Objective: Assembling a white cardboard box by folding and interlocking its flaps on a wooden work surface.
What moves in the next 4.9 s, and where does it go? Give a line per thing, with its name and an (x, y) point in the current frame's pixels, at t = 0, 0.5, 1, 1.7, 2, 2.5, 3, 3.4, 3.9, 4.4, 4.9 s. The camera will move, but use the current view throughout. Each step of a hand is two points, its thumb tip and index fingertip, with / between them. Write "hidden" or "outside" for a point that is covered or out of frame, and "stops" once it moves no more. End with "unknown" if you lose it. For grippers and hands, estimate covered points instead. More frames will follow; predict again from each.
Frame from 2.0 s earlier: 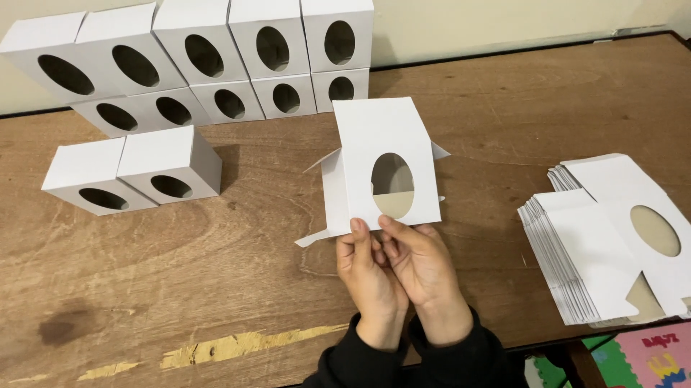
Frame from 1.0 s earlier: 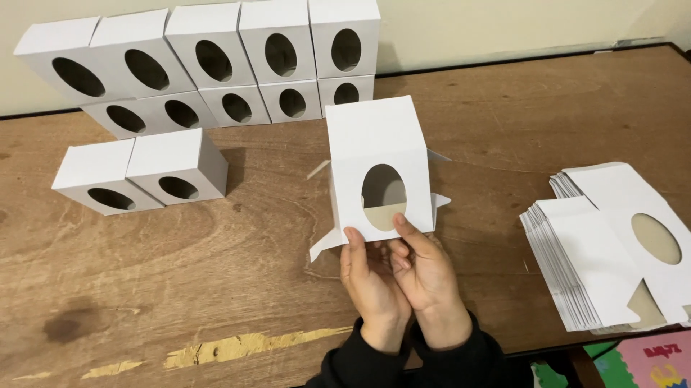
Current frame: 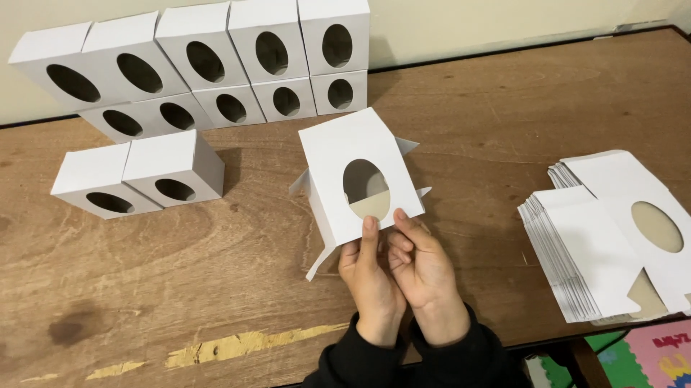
partly folded white cardboard box: (358, 185) (362, 179) (369, 179) (382, 176) (407, 186) (408, 201) (410, 182) (396, 182) (400, 195) (410, 205) (402, 205)
left hand: (368, 220)/(374, 224) (365, 215)/(384, 207) (348, 215)/(359, 218) (316, 193)/(289, 202) (388, 181)/(382, 140) (386, 166)/(384, 144) (399, 169)/(397, 138) (401, 169)/(401, 151) (384, 155)/(380, 173) (366, 176)/(376, 191) (354, 177)/(366, 187)
right hand: (406, 210)/(411, 202) (409, 217)/(418, 203) (414, 222)/(428, 202) (412, 146)/(432, 158) (443, 144)/(443, 168) (436, 211)/(414, 152) (433, 162)/(438, 145) (427, 155)/(439, 168) (398, 172)/(408, 160) (408, 156)/(423, 167) (414, 168)/(437, 177)

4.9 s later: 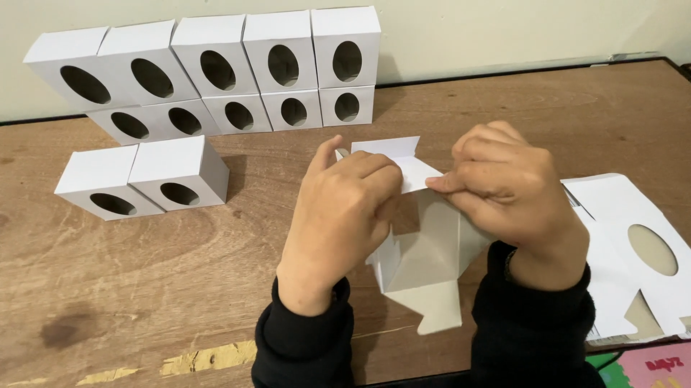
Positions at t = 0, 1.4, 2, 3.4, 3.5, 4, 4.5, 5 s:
partly folded white cardboard box: (412, 221) (421, 199) (418, 203) (419, 216) (419, 218) (429, 224) (426, 222) (431, 220)
left hand: (366, 191)/(379, 202) (389, 168)/(398, 192) (380, 158)/(388, 180) (407, 183)/(401, 190) (406, 186)/(401, 193) (402, 190)/(394, 194) (409, 187)/(395, 197) (417, 185)/(412, 193)
right hand: (425, 185)/(447, 194) (429, 158)/(426, 181) (444, 159)/(436, 175) (430, 182)/(433, 185) (433, 180)/(434, 190) (437, 174)/(437, 185) (426, 180)/(426, 195) (445, 180)/(438, 187)

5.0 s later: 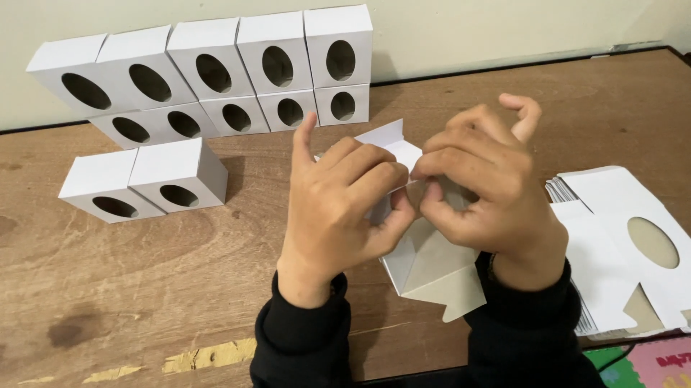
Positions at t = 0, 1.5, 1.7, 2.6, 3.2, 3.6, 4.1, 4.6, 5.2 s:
partly folded white cardboard box: (417, 216) (417, 166) (413, 182) (406, 182) (396, 185) (400, 199) (403, 205) (404, 197) (406, 197)
left hand: (401, 181)/(396, 189) (365, 171)/(368, 149) (348, 173)/(358, 149) (402, 164)/(392, 155) (384, 161)/(391, 157) (383, 156)/(390, 158) (393, 164)/(390, 162) (392, 164)/(391, 162) (394, 160)/(386, 166)
right hand: (431, 175)/(424, 183) (464, 144)/(507, 111) (463, 157)/(473, 169) (413, 165)/(428, 166) (410, 158)/(418, 160) (412, 152)/(418, 165) (418, 154)/(415, 168) (423, 152)/(420, 168) (424, 149)/(418, 162)

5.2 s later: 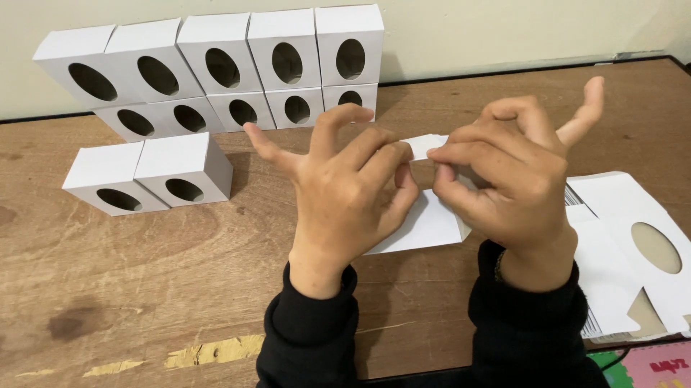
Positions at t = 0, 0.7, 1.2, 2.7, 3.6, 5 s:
partly folded white cardboard box: (421, 196) (422, 195) (419, 193) (425, 204) (423, 202) (434, 188)
left hand: (411, 159)/(403, 165) (409, 166)/(404, 169) (398, 166)/(395, 168) (407, 172)/(404, 179) (405, 176)/(399, 182) (401, 165)/(401, 173)
right hand: (439, 149)/(433, 162) (435, 154)/(429, 164) (441, 152)/(438, 163) (430, 159)/(429, 174) (434, 165)/(431, 177) (458, 151)/(457, 153)

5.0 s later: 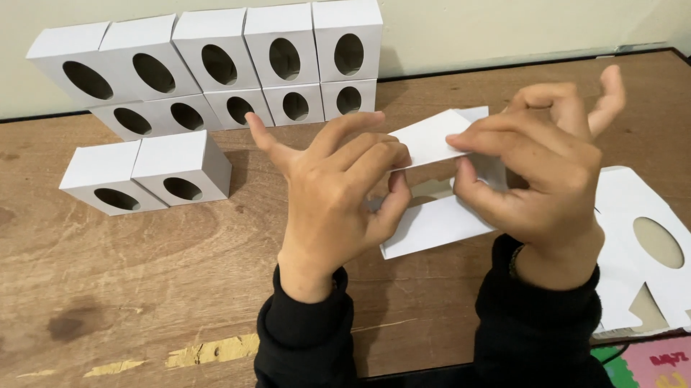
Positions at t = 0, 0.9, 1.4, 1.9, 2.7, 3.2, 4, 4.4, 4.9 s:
partly folded white cardboard box: (434, 185) (425, 199) (427, 189) (445, 196) (461, 207) (451, 195) (447, 189) (418, 181) (416, 209)
left hand: (401, 162)/(400, 170) (433, 172)/(414, 159) (384, 166)/(402, 97) (401, 170)/(406, 117) (413, 187)/(427, 136) (417, 178)/(418, 172) (445, 169)/(432, 146) (408, 146)/(414, 162) (404, 168)/(419, 171)
right hand: (459, 147)/(457, 149) (428, 152)/(423, 168) (445, 148)/(472, 104) (504, 151)/(504, 141) (512, 154)/(500, 159) (507, 156)/(473, 162) (481, 142)/(473, 136) (458, 145)/(450, 143) (451, 151)/(437, 164)

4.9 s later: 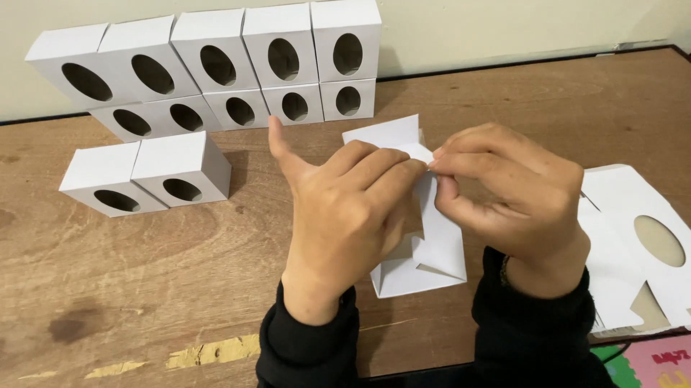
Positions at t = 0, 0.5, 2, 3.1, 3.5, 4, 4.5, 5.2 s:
partly folded white cardboard box: (416, 210) (418, 213) (419, 218) (437, 209) (438, 215) (425, 208) (423, 213) (433, 214)
left hand: (403, 169)/(418, 172) (425, 180)/(418, 183) (417, 186)/(413, 187) (423, 180)/(412, 188) (426, 177)/(417, 188) (391, 180)/(385, 189) (384, 179)/(383, 187) (396, 175)/(392, 191)
right hand: (451, 152)/(436, 165) (452, 161)/(437, 171) (440, 170)/(436, 174) (452, 155)/(442, 171) (434, 159)/(434, 175) (464, 162)/(450, 151) (467, 153)/(452, 161) (474, 141)/(455, 153)

